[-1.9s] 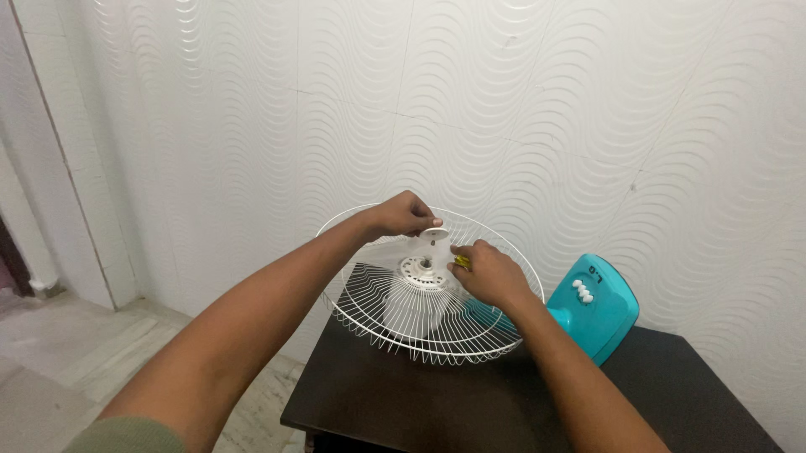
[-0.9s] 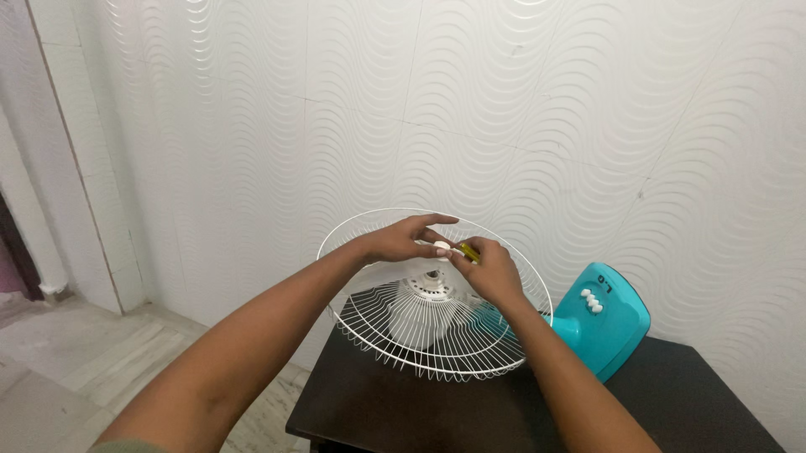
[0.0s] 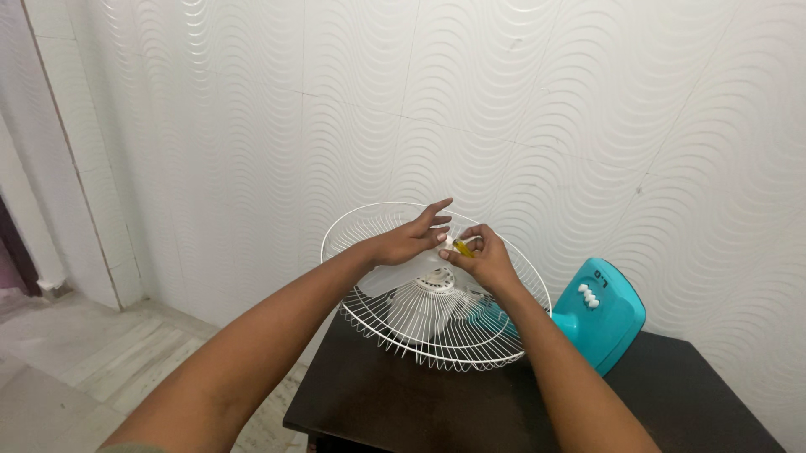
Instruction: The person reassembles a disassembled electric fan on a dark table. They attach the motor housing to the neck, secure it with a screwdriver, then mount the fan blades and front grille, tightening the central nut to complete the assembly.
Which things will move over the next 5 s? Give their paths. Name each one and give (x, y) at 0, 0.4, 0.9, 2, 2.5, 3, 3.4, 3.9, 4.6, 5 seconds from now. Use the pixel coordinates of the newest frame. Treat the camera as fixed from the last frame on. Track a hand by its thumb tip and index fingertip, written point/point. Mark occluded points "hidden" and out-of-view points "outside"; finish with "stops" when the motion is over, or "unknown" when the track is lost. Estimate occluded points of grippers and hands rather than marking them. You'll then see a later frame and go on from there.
yellow-handled screwdriver: (463, 248) (464, 248) (461, 246) (463, 241) (466, 239) (462, 237) (464, 244) (461, 240) (451, 233) (452, 232)
left hand: (445, 233)/(449, 201) (446, 229)/(448, 201) (444, 228)/(447, 202) (451, 265)/(431, 236) (447, 264)/(422, 240) (449, 266)/(442, 233) (448, 264)/(438, 235) (445, 270)/(435, 214) stops
right hand: (441, 254)/(459, 239) (444, 257)/(464, 241) (440, 247)/(451, 240) (460, 249)/(463, 232) (458, 250)/(464, 231) (455, 243)/(462, 232) (448, 250)/(457, 236) (433, 250)/(450, 252) (428, 252)/(440, 241) (429, 248)/(448, 245)

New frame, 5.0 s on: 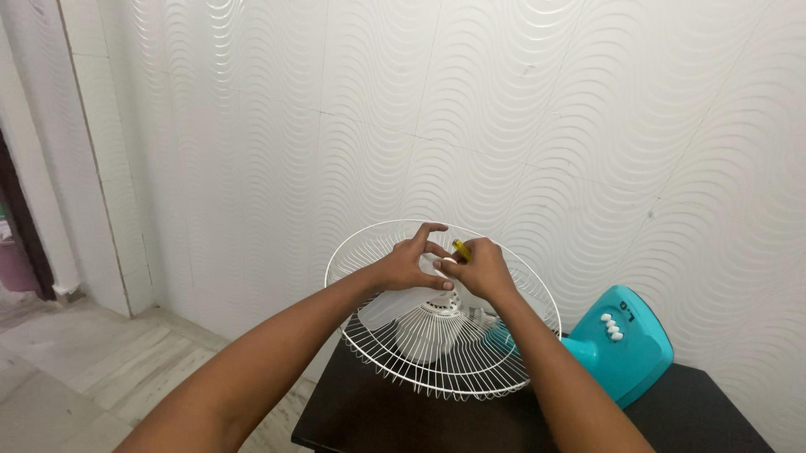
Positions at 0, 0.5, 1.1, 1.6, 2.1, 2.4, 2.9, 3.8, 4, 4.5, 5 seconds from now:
teal table fan with white wire grille: (476, 326) (476, 326) (476, 326) (476, 326) (476, 326) (476, 326) (476, 326) (475, 328) (478, 328) (507, 334) (510, 338)
yellow-handled screwdriver: (462, 250) (461, 254) (461, 260) (458, 258) (458, 261) (457, 262) (462, 271) (640, 392) (642, 386) (689, 406) hidden
left hand: (451, 292)/(445, 229) (451, 294)/(446, 232) (452, 294)/(449, 233) (450, 292)/(447, 232) (449, 294)/(445, 232) (451, 294)/(446, 234) (450, 296)/(447, 236) (344, 256)/(342, 253) (342, 250)/(350, 246) (366, 270)/(372, 266) (364, 271)/(376, 277)
right hand: (439, 265)/(457, 263) (440, 272)/(463, 261) (445, 272)/(456, 262) (440, 268)/(457, 265) (438, 270)/(456, 262) (436, 269)/(462, 274) (440, 274)/(451, 266) (598, 375)/(624, 374) (608, 376)/(628, 381) (642, 397)/(644, 370) (628, 402)/(647, 406)

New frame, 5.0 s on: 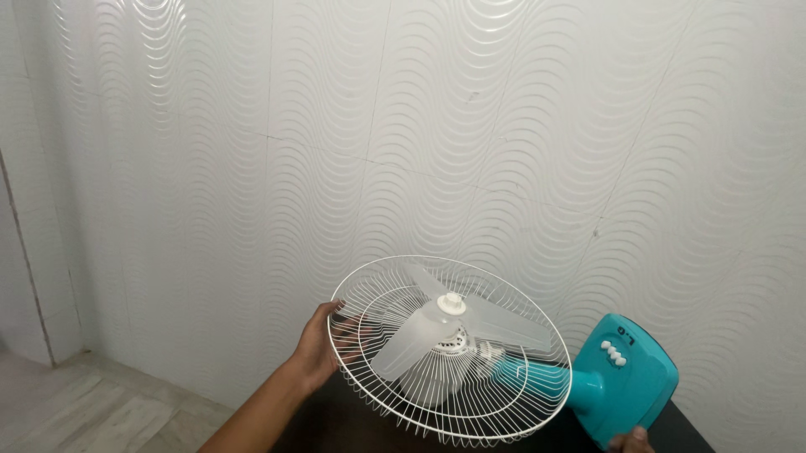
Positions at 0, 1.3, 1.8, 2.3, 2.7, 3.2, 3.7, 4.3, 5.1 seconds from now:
left hand: (333, 300)/(346, 305) (441, 354)/(441, 341) (440, 357)/(440, 342) (440, 360)/(439, 344) (441, 362)/(440, 345) (442, 365)/(440, 347) (442, 367)/(442, 349) (444, 371)/(443, 352) (446, 373)/(444, 353)
right hand: (594, 412)/(611, 413) (512, 410)/(520, 395) (500, 400)/(513, 389) (506, 402)/(521, 392) (503, 403)/(514, 393) (507, 400)/(515, 391) (507, 403)/(519, 390) (510, 400)/(520, 396) (504, 401)/(513, 390)

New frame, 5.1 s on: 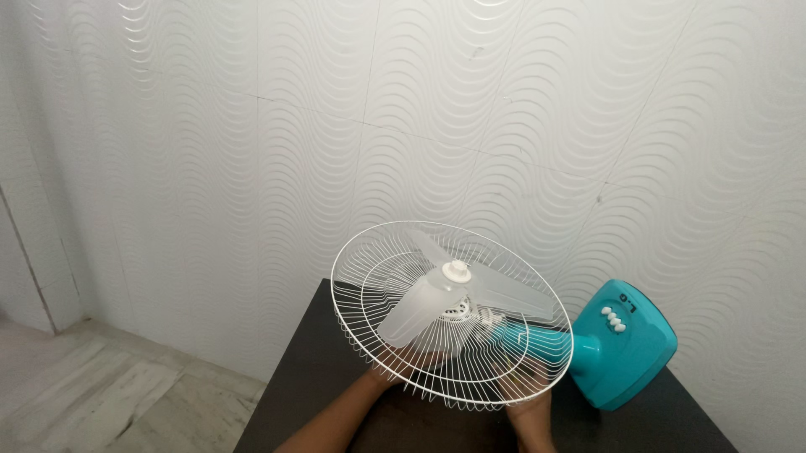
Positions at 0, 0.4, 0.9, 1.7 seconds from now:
yellow-handled screwdriver: (515, 376) hidden hidden (548, 431)
left hand: (445, 345)/(443, 325) (445, 347)/(443, 326) (443, 348)/(441, 326) (256, 201)/(268, 188)
right hand: (502, 371)/(511, 361) (513, 366)/(514, 364) (508, 370)/(511, 361) (622, 364)/(617, 355)

